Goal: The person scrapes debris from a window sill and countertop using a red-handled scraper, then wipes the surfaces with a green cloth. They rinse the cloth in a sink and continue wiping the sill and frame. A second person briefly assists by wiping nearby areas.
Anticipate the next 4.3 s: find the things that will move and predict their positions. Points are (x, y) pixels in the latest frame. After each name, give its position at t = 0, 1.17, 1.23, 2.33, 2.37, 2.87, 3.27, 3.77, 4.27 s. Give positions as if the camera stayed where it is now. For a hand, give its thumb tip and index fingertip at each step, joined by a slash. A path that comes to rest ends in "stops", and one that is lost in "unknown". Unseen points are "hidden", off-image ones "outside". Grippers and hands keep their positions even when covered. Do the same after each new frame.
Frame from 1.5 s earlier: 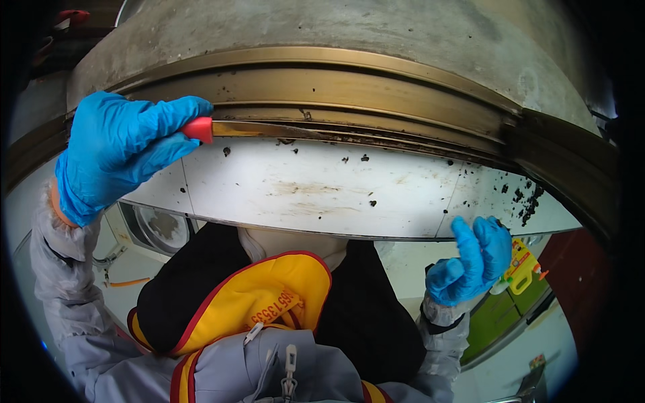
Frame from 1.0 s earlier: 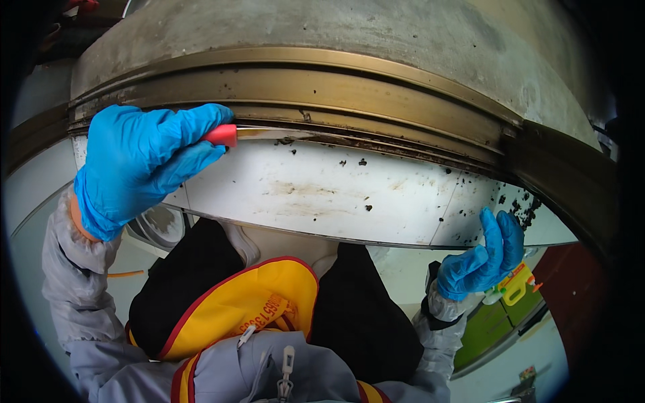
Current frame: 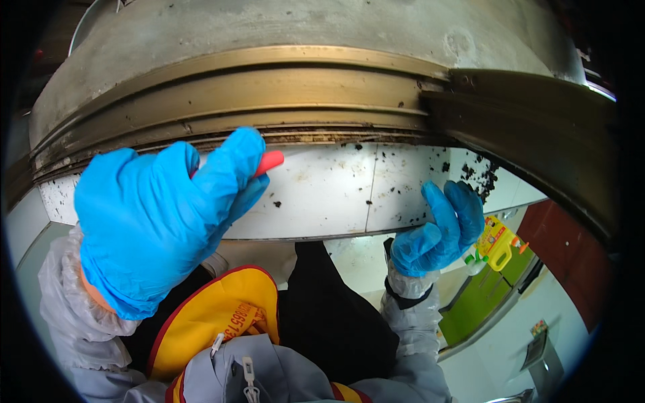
red-handled scraper knife: (276, 159) (239, 141) (232, 139) (361, 110) (361, 110) (279, 137) (217, 156) (206, 179) (346, 189)
left hand: (222, 189)/(243, 130) (207, 169)/(216, 125) (191, 163)/(199, 122) (338, 134)/(320, 108) (339, 137)/(323, 110) (233, 162)/(243, 117) (166, 176)/(165, 137) (201, 186)/(181, 168) (324, 217)/(271, 217)
right hand: (421, 229)/(420, 184) (442, 251)/(440, 201) (443, 250)/(441, 201) (445, 251)/(447, 205) (445, 251)/(446, 205) (439, 246)/(440, 201) (444, 248)/(443, 203) (441, 244)/(438, 197) (437, 248)/(437, 195)

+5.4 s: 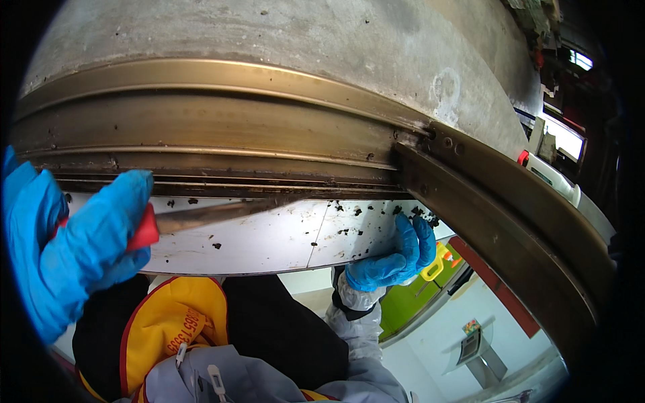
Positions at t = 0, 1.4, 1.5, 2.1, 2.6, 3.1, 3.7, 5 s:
red-handled scraper knife: (151, 226) (264, 172) (318, 180) (343, 170) (312, 176) (274, 167) (330, 206) (232, 175)
left hand: (141, 223)/(110, 222) (215, 156)/(205, 122) (228, 154)/(224, 116) (255, 188)/(275, 146) (217, 205)/(248, 147) (227, 212)/(230, 152) (276, 194)/(291, 166) (209, 207)/(195, 176)
right hand: (401, 263)/(403, 217) (406, 250)/(399, 208) (406, 252)/(400, 209) (403, 251)/(399, 205) (406, 244)/(400, 199) (401, 243)/(400, 199) (403, 230)/(404, 196) (393, 209)/(389, 197)

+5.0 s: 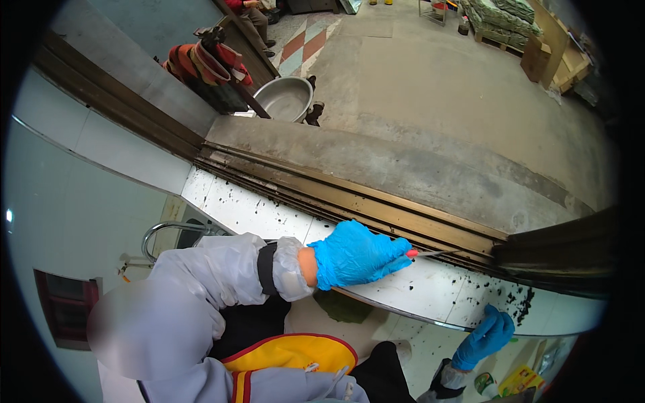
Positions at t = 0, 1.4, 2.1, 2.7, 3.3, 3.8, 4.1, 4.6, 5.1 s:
red-handled scraper knife: (415, 254) (419, 270) (435, 244) (422, 253) (415, 270) (407, 288) (310, 285) (321, 292) (403, 334)
left hand: (401, 265)/(398, 252) (407, 274)/(417, 257) (426, 246)/(421, 236) (403, 259)/(412, 240) (396, 288)/(397, 271) (357, 297)/(386, 273) (253, 185)/(267, 171) (241, 182)/(251, 181) (284, 203)/(291, 202)
right hand: (493, 317)/(492, 311) (488, 316)/(489, 310) (488, 319)/(490, 313) (489, 321)/(490, 314) (437, 316)/(431, 306) (390, 302)/(388, 291) (294, 296)/(299, 303) (312, 301)/(308, 311) (406, 336)/(391, 353)

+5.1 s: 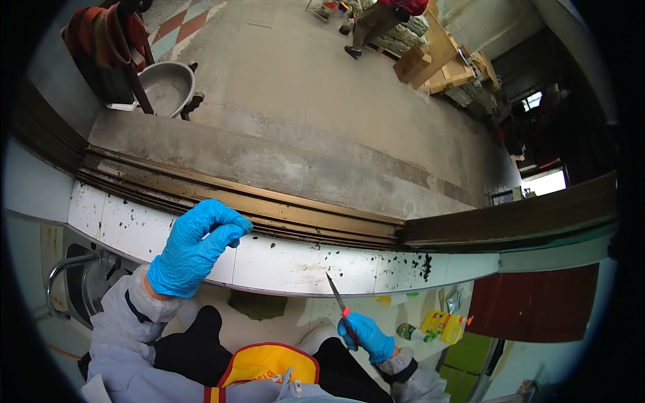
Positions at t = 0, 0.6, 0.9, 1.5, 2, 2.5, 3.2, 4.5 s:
red-handled scraper knife: (345, 311) (295, 263) (268, 256) (217, 245) (71, 219) (91, 222) (75, 217) (109, 241)
left hand: (235, 228)/(241, 226) (281, 286)/(283, 272) (262, 270)/(266, 261) (214, 255)/(218, 253) (74, 226)/(70, 226) (90, 232)/(83, 226) (81, 228)/(76, 228) (118, 255)/(111, 254)
right hand: (349, 311)/(342, 328) (294, 287)/(292, 279) (267, 280)/(272, 275) (278, 273)/(268, 271) (279, 282)/(269, 283) (279, 289)/(269, 287) (279, 291)/(269, 291) (292, 291)/(279, 290)

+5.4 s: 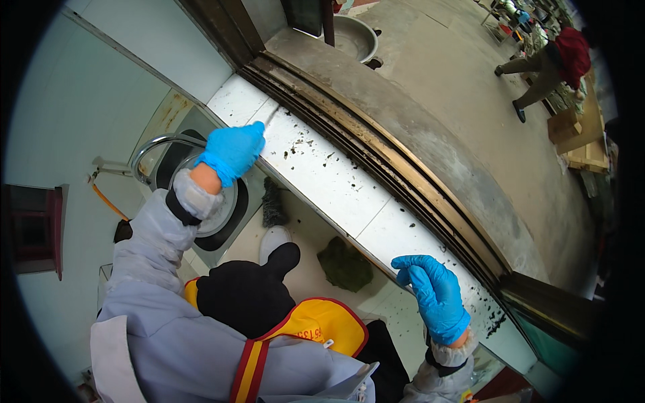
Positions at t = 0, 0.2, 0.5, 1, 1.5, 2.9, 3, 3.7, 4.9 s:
red-handled scraper knife: (265, 125) (301, 161) (278, 151) (303, 181) (291, 163) (432, 284) (435, 287) (459, 337) (419, 314)
left hand: (259, 141)/(252, 136) (293, 177)/(287, 171) (274, 172)/(271, 158) (290, 196)/(287, 191) (286, 173)/(280, 171) (428, 289)/(422, 284) (431, 292)/(426, 287) (474, 331)/(470, 322) (473, 274)/(481, 271)
right hand: (412, 271)/(399, 264) (413, 272)/(401, 265) (418, 277)/(406, 270) (417, 276)/(406, 270) (418, 274)/(409, 265) (475, 345)/(470, 336) (475, 347)/(470, 337) (456, 354)/(470, 342) (410, 334)/(421, 321)

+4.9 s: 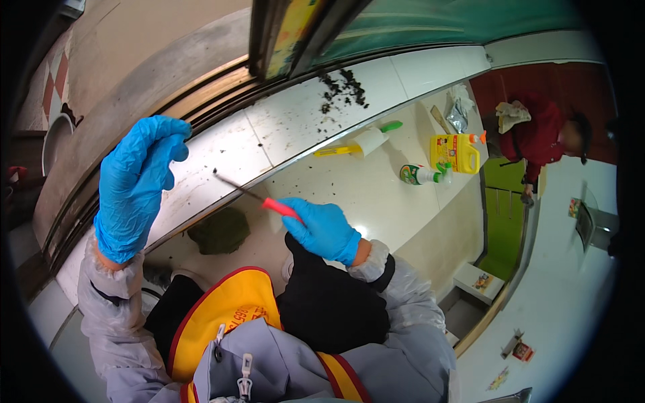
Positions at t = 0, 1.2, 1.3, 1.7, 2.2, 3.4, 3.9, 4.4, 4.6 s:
red-handled scraper knife: (265, 201) (244, 194) (275, 170) (298, 161) (348, 131) (340, 163) (324, 203) (322, 180) (327, 162)
left hand: (168, 152)/(178, 132) (107, 140)/(113, 112) (102, 142)/(107, 117) (107, 140)/(108, 113) (110, 145)/(112, 116) (122, 132)/(128, 110) (192, 103)/(199, 81) (221, 119)/(231, 102) (214, 125)/(222, 109)
right hand: (288, 223)/(282, 199) (265, 210)/(263, 195) (290, 190)/(291, 177) (313, 181)/(316, 167) (353, 151)/(359, 140) (348, 181)/(353, 168) (340, 208)/(335, 212) (339, 196)/(342, 191) (340, 176)/(345, 172)

